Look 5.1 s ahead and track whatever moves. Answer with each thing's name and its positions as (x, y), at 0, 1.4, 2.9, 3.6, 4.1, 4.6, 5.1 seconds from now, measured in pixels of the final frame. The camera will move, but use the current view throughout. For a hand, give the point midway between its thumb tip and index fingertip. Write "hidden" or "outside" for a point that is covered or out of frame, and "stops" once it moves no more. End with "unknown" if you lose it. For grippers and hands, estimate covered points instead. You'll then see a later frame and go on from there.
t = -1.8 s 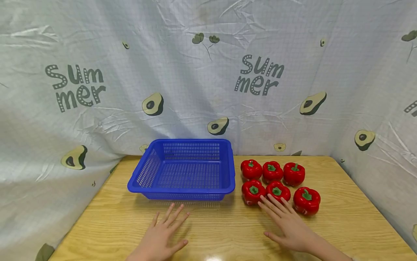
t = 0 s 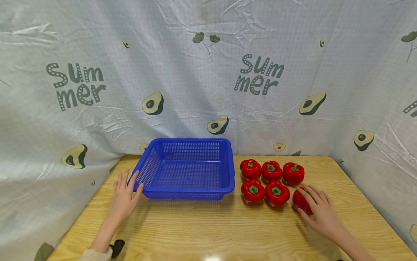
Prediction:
red bell pepper: (304, 201) (304, 200) (303, 196) (297, 185) (288, 179) (271, 167) (252, 164)
right hand: (295, 200) (294, 195) (292, 193) (287, 183) (276, 176) (260, 166) (244, 162)

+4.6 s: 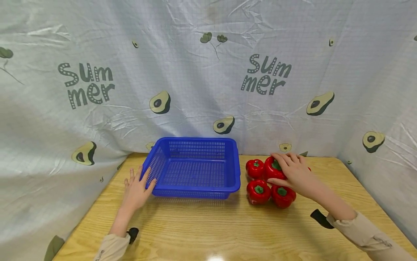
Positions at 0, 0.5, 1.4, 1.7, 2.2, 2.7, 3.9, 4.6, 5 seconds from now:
red bell pepper: (277, 169) (258, 165) (234, 151) (227, 150) (223, 149) (223, 152) (222, 157) stops
right hand: (267, 167) (250, 163) (225, 148) (219, 146) (214, 148) (214, 150) (214, 155) stops

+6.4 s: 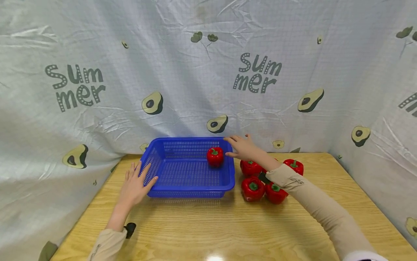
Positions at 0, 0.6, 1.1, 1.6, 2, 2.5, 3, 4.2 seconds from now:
right hand: (222, 147) (232, 158) (248, 169) (259, 178) (266, 185) (269, 188) (269, 191) (271, 194)

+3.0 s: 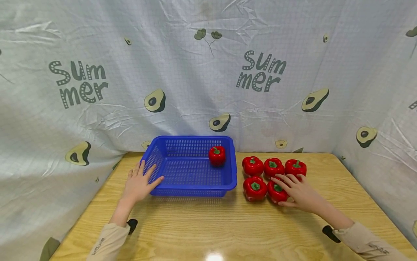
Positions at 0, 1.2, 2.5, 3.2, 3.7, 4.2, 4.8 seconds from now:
red bell pepper: (279, 191) (280, 193) (273, 178) (256, 172) (242, 165) (230, 159) (221, 158)
right hand: (272, 191) (274, 194) (264, 181) (249, 174) (233, 165) (221, 158) (212, 157)

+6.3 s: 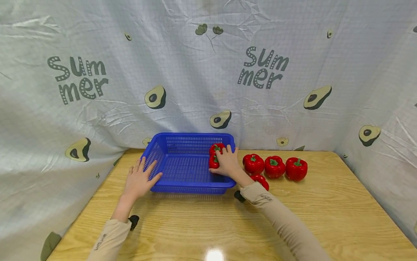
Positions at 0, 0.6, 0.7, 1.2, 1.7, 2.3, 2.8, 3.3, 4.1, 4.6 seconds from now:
right hand: (211, 161) (210, 166) (210, 166) (213, 166) (212, 165) (212, 163) (215, 165) (223, 172) (245, 179) (250, 187)

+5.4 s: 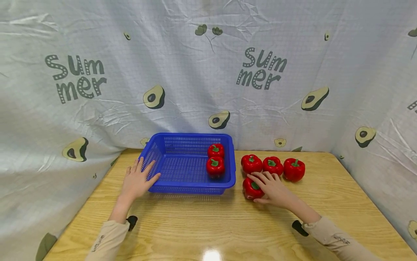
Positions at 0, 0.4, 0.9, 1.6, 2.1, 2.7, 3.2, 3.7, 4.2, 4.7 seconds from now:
red bell pepper: (253, 188) (253, 189) (254, 187) (256, 178) (252, 167) (239, 152) (223, 138) (210, 132) (204, 134) (197, 140)
right hand: (248, 188) (247, 188) (248, 188) (251, 179) (246, 168) (233, 153) (217, 138) (203, 130) (196, 132) (190, 138)

